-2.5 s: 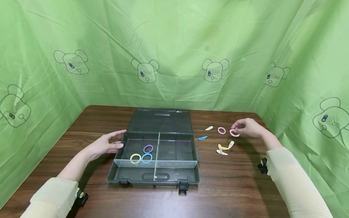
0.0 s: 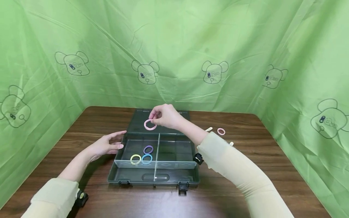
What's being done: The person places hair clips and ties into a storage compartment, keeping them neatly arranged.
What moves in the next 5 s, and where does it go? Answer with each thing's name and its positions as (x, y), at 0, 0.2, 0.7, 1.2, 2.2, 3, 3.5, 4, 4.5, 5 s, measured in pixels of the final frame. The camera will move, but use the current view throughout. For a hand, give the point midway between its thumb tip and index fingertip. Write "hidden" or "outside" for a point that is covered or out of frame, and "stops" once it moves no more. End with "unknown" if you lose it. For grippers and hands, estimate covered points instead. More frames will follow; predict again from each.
pink hair tie: (150, 124) (144, 128) (138, 138) (139, 144) (139, 150) stops
right hand: (149, 121) (143, 125) (135, 134) (134, 141) (133, 147) (143, 145) (162, 143) (186, 137) (212, 125) (229, 125)

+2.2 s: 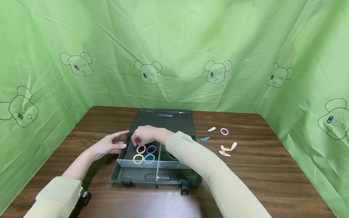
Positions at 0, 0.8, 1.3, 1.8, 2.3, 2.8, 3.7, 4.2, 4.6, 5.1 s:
right hand: (136, 146) (145, 145) (163, 143) (187, 137) (213, 125) (231, 125) (229, 134) (228, 130) stops

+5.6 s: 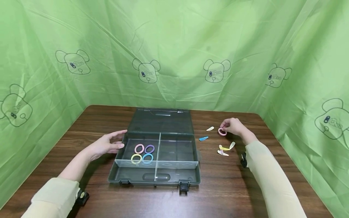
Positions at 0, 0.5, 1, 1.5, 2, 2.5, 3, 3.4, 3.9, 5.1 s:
pink hair tie: (222, 131) (218, 130) (210, 126) (201, 121) (185, 119) (164, 124) (144, 134) (135, 138) (131, 143) (130, 149)
right hand: (222, 129) (218, 127) (211, 124) (199, 118) (183, 116) (162, 120) (141, 130) (132, 135) (128, 139) (129, 144)

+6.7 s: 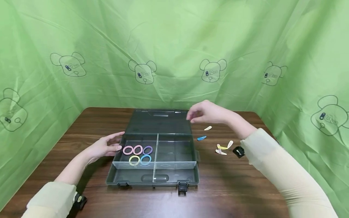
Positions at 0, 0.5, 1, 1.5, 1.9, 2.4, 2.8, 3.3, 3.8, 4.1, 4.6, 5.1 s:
yellow hair clip: (222, 148) (222, 148) (222, 148) (221, 147) (221, 147) (221, 147) (221, 144) (214, 140) (200, 139) (188, 141) (172, 151) (165, 155)
right hand: (189, 122) (219, 121) (222, 136) (221, 146) (221, 148) (223, 148) (221, 144) (213, 140) (198, 139) (187, 141) (171, 151) (164, 156)

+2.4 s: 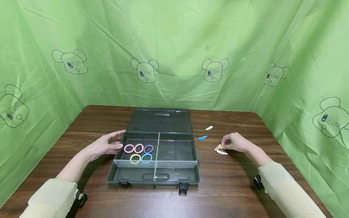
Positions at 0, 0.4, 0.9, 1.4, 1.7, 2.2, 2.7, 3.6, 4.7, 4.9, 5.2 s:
yellow hair clip: (222, 147) (222, 144) (215, 140) (201, 138) (189, 140) (174, 150) (167, 154) (164, 158) stops
right hand: (224, 148) (223, 144) (215, 140) (200, 139) (188, 140) (172, 150) (165, 155) (162, 159) (185, 147) (193, 145) (205, 144)

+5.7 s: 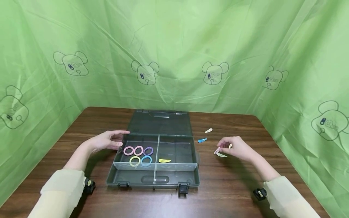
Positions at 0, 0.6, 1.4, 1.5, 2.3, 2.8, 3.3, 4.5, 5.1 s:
white hair clip: (221, 155) (220, 155) (219, 153) (219, 153) (219, 153) (211, 148) (197, 140) (166, 153) (164, 156)
right hand: (219, 150) (221, 158) (220, 154) (220, 154) (220, 155) (211, 149) (196, 142) (165, 154) (163, 157)

